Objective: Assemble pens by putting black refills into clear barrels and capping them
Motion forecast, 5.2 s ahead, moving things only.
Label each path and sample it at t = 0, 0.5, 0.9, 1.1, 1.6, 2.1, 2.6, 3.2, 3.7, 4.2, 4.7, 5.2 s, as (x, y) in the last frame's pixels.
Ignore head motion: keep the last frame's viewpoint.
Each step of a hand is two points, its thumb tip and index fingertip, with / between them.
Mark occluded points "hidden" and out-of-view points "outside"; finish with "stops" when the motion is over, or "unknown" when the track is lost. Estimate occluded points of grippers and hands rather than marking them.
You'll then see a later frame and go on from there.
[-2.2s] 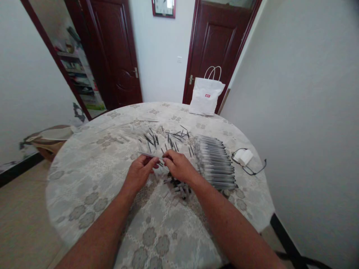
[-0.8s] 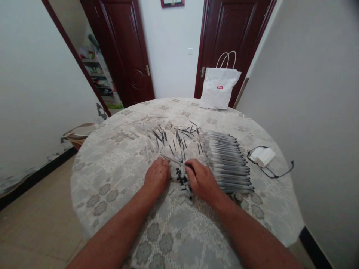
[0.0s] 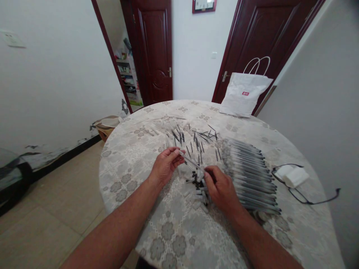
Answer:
clear pen with black refill: (192, 162) (195, 163) (196, 164) (196, 164) (199, 168) (248, 150) hidden hidden hidden hidden hidden hidden
clear pen barrel: hidden hidden hidden hidden hidden hidden hidden hidden (182, 163) (178, 156) (169, 150) (168, 149)
black pen refill: hidden hidden hidden hidden hidden (182, 158) (182, 158) (182, 158) (186, 161) (201, 152) (187, 154) (186, 156)
small grey pen cap: (181, 153) (183, 155) (184, 156) (186, 156) (192, 162) hidden hidden hidden hidden hidden hidden hidden
left hand: (180, 151)/(179, 150) (181, 152)/(181, 152) (183, 154)/(182, 154) (183, 153)/(182, 153) (192, 161)/(190, 160) (180, 163)/(179, 161) (181, 168)/(181, 162) (183, 172)/(183, 167) (180, 166)/(184, 163) (181, 154)/(182, 154) (168, 146)/(167, 149) (167, 145)/(166, 148)
right hand: (206, 174)/(204, 172) (207, 175)/(203, 173) (208, 173)/(206, 174) (207, 170)/(208, 175) (207, 179)/(207, 178) (253, 151)/(252, 151) (236, 153)/(234, 152) (190, 166)/(194, 166) (200, 167)/(201, 166) (206, 156)/(205, 156) (203, 161)/(199, 160) (202, 161)/(199, 161)

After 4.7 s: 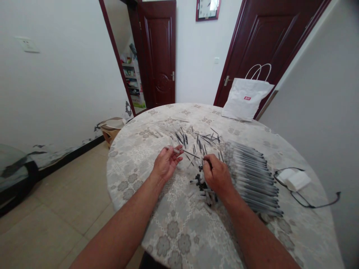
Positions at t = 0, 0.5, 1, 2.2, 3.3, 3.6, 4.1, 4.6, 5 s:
clear pen barrel: (174, 151) (174, 150) (183, 155) (180, 155) (180, 153) (181, 154) stops
left hand: (174, 147)/(172, 151) (173, 146)/(172, 149) (188, 156)/(185, 156) (184, 153)/(183, 155) (186, 155)/(184, 154) (187, 155)/(184, 155) (189, 157)/(186, 156) stops
right hand: (207, 162)/(203, 162) (206, 163)/(203, 163) (200, 164)/(196, 160) (203, 169)/(200, 170) (197, 162)/(198, 159) (197, 162)/(198, 160) (196, 163)/(198, 160) (198, 162)/(197, 169) (198, 164)/(198, 164)

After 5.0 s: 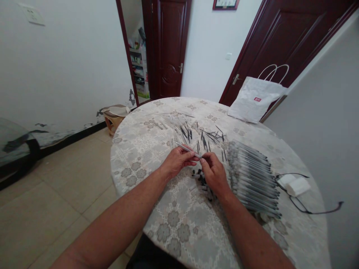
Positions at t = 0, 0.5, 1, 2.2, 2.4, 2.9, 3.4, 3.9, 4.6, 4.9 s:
clear pen barrel: (188, 150) (189, 150) (188, 149) (189, 150) (189, 150) (191, 151) (202, 144) (204, 144) (197, 146) (195, 148)
left hand: (196, 153)/(192, 152) (196, 153)/(192, 153) (196, 153)/(192, 153) (197, 153)/(193, 154) (197, 153)/(193, 154) (197, 153)/(195, 156) (189, 158)/(192, 157) (194, 177)/(197, 174) (181, 141)/(180, 142) (176, 140)/(175, 138)
right hand: (203, 160)/(202, 160) (202, 160)/(203, 160) (202, 160)/(202, 160) (205, 158)/(203, 164) (204, 159)/(203, 165) (204, 159)/(201, 158) (212, 155)/(210, 152) (213, 155)/(211, 152) (209, 157)/(206, 154) (208, 159)/(205, 155)

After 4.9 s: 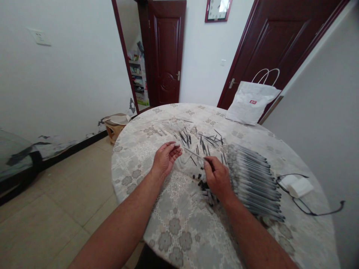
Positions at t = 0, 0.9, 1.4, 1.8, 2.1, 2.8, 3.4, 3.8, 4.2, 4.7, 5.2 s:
clear pen barrel: (194, 152) (193, 151) (202, 150) (193, 149) (191, 151) (194, 154) (191, 157) (189, 156) (188, 156) (191, 154) (230, 155)
small grey pen cap: (177, 145) (182, 149) (189, 156) (193, 158) (194, 159) (182, 151) (181, 150) (180, 150) (179, 149) (183, 148) hidden
left hand: (175, 146)/(174, 144) (183, 150)/(181, 148) (188, 154)/(187, 154) (196, 160)/(195, 159) (198, 161)/(195, 161) (183, 151)/(182, 149) (181, 149)/(179, 147) (179, 146)/(178, 147) (178, 146)/(178, 146) (183, 146)/(181, 146) (190, 155)/(189, 153)
right hand: (207, 163)/(204, 160) (206, 162)/(204, 160) (207, 161)/(206, 159) (201, 163)/(202, 162) (201, 164)/(201, 162) (206, 163)/(205, 163) (203, 165)/(203, 165) (200, 167)/(196, 162) (199, 164)/(196, 165) (201, 162)/(198, 165) (233, 159)/(231, 158)

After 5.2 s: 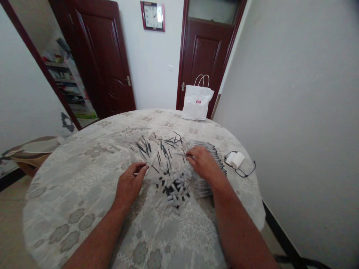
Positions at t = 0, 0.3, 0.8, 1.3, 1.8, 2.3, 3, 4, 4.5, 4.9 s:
clear pen barrel: (185, 155) (205, 148) hidden hidden hidden hidden hidden hidden hidden hidden
clear pen barrel: hidden hidden hidden hidden (144, 167) (140, 169) (135, 168) (139, 167) (144, 171) (135, 166)
left hand: (147, 167)/(146, 165) (146, 173)/(146, 170) (147, 175)/(148, 172) (146, 175)/(148, 169) (142, 173)/(144, 170) (143, 174)/(143, 170) (138, 165)/(136, 167) (144, 166)/(142, 167) (150, 171)/(150, 170) (139, 164)/(140, 165)
right hand: (188, 158)/(187, 157) (210, 149)/(207, 148) (207, 151)/(204, 150) (189, 157)/(185, 154) (166, 172)/(168, 172) (160, 174)/(163, 175) (167, 173)/(169, 173) (165, 175)/(167, 175) (157, 171)/(159, 171) (163, 176)/(160, 175)

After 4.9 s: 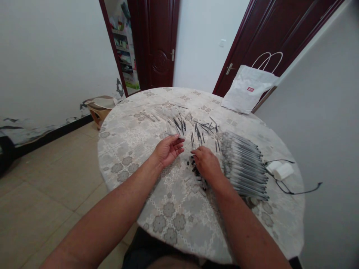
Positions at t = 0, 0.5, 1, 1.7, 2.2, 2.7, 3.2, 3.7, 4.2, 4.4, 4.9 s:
clear pen barrel: (175, 137) (177, 138) (180, 140) (180, 139) (181, 140) stops
left hand: (178, 136)/(179, 138) (182, 137)/(181, 139) (187, 142)/(186, 141) (189, 143)/(187, 142) (190, 144)/(189, 144) stops
right hand: (195, 155)/(191, 153) (195, 150)/(193, 147) (195, 148)/(195, 146) (196, 148)/(196, 147) (198, 146)/(194, 152) (197, 148)/(194, 154) (197, 149)/(194, 155) (197, 149)/(195, 155) (198, 148)/(195, 156) (197, 149)/(195, 151) (198, 149)/(196, 156)

